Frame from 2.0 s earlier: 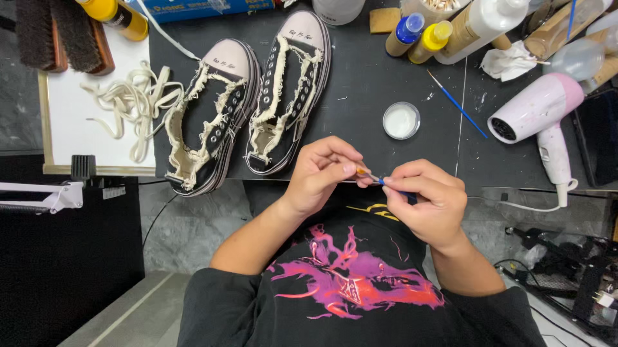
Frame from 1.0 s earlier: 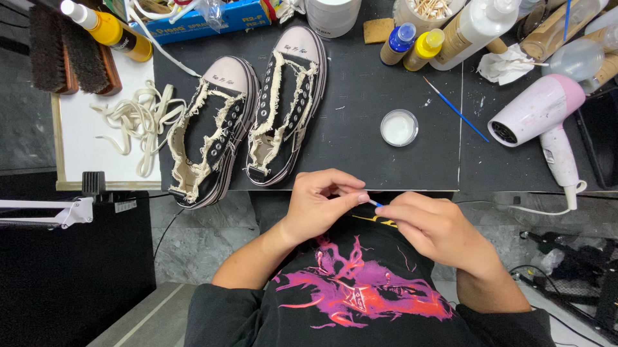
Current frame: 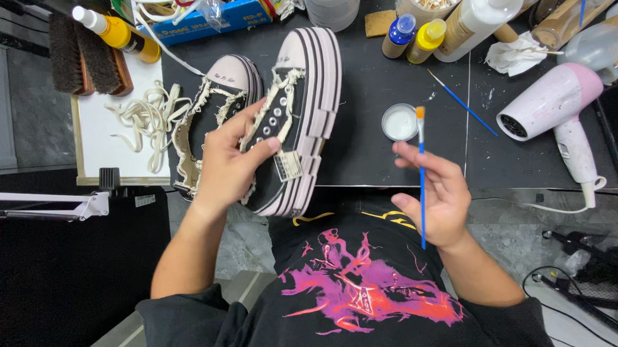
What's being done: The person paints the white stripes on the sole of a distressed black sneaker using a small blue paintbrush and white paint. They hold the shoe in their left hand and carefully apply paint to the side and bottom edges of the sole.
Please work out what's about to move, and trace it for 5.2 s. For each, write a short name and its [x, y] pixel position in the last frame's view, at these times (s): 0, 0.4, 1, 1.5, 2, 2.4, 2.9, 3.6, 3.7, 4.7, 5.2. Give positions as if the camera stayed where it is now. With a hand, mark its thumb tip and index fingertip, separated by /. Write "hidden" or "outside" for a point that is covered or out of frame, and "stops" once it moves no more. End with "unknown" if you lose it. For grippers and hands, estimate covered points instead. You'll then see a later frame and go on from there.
black frayed sneaker with striped sole: [295, 125] [338, 175] [337, 196] [346, 208] [355, 213] [347, 209] [331, 185] [331, 174] [330, 175] [329, 184] [333, 188]
long blue flat-tipped paintbrush: [422, 177] [387, 143] [377, 161] [399, 174] [406, 160] [471, 145] [498, 116] [453, 115] [451, 114] [467, 116] [485, 110]
left hand: [273, 146]/[262, 149] [310, 194]/[316, 177] [328, 228]/[323, 153] [351, 246]/[316, 162] [382, 245]/[352, 153] [355, 206]/[345, 137] [324, 146]/[320, 106] [322, 155]/[326, 112] [323, 155]/[328, 113] [315, 147]/[328, 114] [320, 166]/[328, 118]
right hand: [384, 191]/[413, 142] [331, 189]/[391, 106] [343, 207]/[379, 130] [376, 204]/[393, 148] [376, 171]/[391, 135] [441, 125]/[440, 109] [468, 111]/[465, 116] [413, 106]/[420, 106] [411, 106]/[417, 106] [434, 102]/[438, 108] [469, 93]/[466, 101]

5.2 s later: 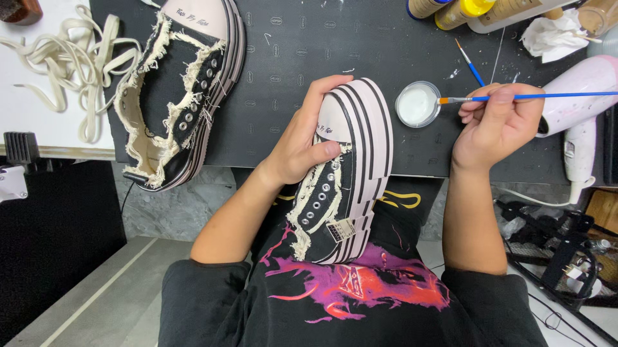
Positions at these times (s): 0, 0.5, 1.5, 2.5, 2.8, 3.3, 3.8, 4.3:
black frayed sneaker with striped sole: [344, 173] [348, 177] [346, 176] [341, 181] [350, 194] [339, 193] [339, 200] [331, 197]
long blue flat-tipped paintbrush: [526, 96] [533, 90] [512, 95] [527, 101] [507, 147] [503, 168] [485, 173] [464, 172]
left hand: [333, 148]/[341, 82] [344, 171]/[344, 85] [340, 161]/[335, 77] [339, 173]/[334, 87] [343, 205]/[341, 114] [337, 191]/[324, 103] [332, 206]/[330, 120] [324, 191]/[325, 112]
right hand: [516, 73]/[505, 82] [513, 64]/[501, 74] [481, 78]/[479, 82] [515, 80]/[499, 92] [494, 159]/[467, 167] [501, 177]/[458, 180] [454, 189]/[430, 195] [404, 190]/[394, 192]

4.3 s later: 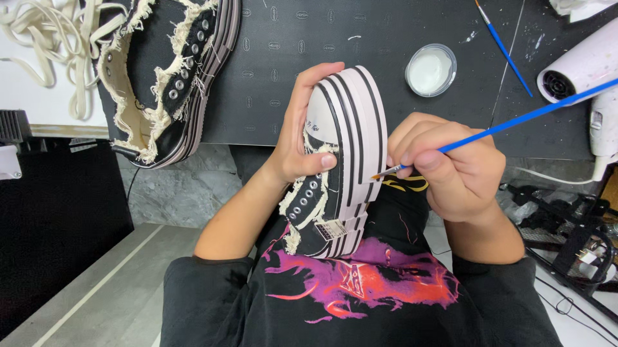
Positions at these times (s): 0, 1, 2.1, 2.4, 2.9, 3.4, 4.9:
black frayed sneaker with striped sole: [338, 166] [334, 168] [347, 175] stops
long blue flat-tipped paintbrush: [492, 131] [494, 95] [499, 104] [500, 100] [502, 105] [503, 100] [502, 91]
left hand: [330, 159]/[333, 72] [329, 137]/[341, 56] [338, 154]/[346, 73] stops
right hand: [421, 153]/[408, 158] [454, 114]/[430, 127] [452, 131]/[428, 144] [438, 129]/[421, 142] [438, 131]/[420, 143] [442, 129]/[423, 137] [439, 118]/[421, 128]

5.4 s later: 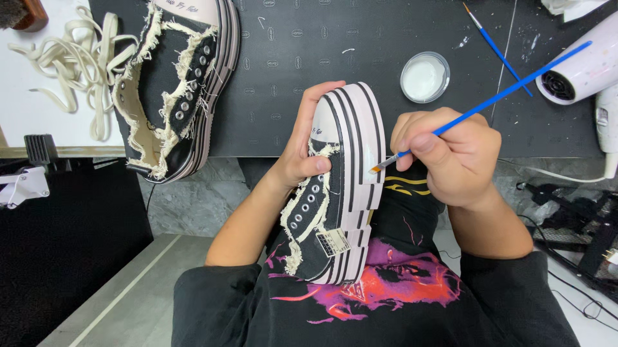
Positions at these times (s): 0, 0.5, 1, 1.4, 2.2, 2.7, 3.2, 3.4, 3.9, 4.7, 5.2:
long blue flat-tipped paintbrush: [481, 107] [491, 109] [491, 122] [488, 141] [481, 202] [483, 221] [476, 153] [476, 140] [475, 138] [477, 149] [476, 147]
right hand: [422, 133]/[409, 142] [428, 135]/[412, 143] [434, 137]/[418, 139] [444, 149]/[420, 146] [417, 183]/[413, 171] [409, 193]/[407, 183] [423, 162]/[411, 160] [422, 149]/[409, 149] [419, 149]/[410, 151] [415, 153]/[406, 158] [410, 155]/[403, 157]

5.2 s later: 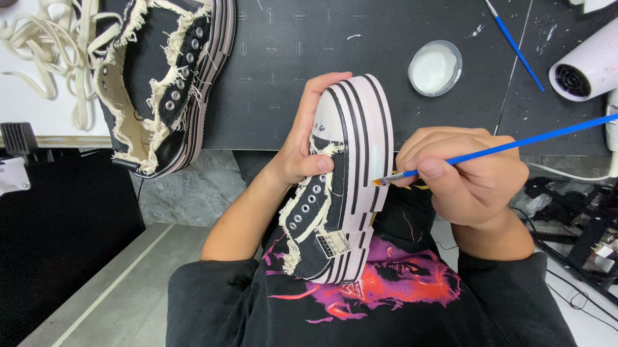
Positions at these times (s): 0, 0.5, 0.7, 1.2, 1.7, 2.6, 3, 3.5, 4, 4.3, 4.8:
long blue flat-tipped paintbrush: [496, 149] [497, 151] [498, 143] [497, 153] [501, 147] [499, 109] [499, 69] [502, 91] [503, 123] [498, 142] [498, 144]
right hand: [424, 155]/[415, 156] [425, 155]/[413, 157] [431, 145]/[417, 151] [432, 154]/[417, 158] [448, 145]/[427, 151] [437, 117]/[420, 130] [441, 79]/[423, 95] [446, 93]/[428, 99] [445, 122]/[428, 130] [431, 152]/[417, 151] [431, 157]/[417, 158]

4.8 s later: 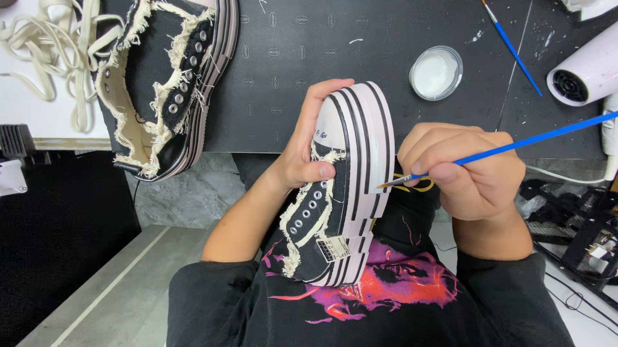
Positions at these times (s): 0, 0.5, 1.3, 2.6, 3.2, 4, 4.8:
black frayed sneaker with striped sole: [342, 185] [340, 185] [342, 184] [344, 196] stops
long blue flat-tipped paintbrush: [498, 150] [500, 136] [505, 154] [461, 111] [488, 107] [495, 123] [496, 168]
left hand: [329, 169]/[344, 83] [330, 170]/[343, 86] [328, 167]/[342, 82] [338, 163]/[361, 88] stops
right hand: [433, 163]/[419, 163] [436, 148]/[422, 148] [468, 163]/[446, 157] [409, 158]/[413, 164] [416, 148]/[417, 153] [422, 155]/[425, 159] [427, 184]/[426, 182]

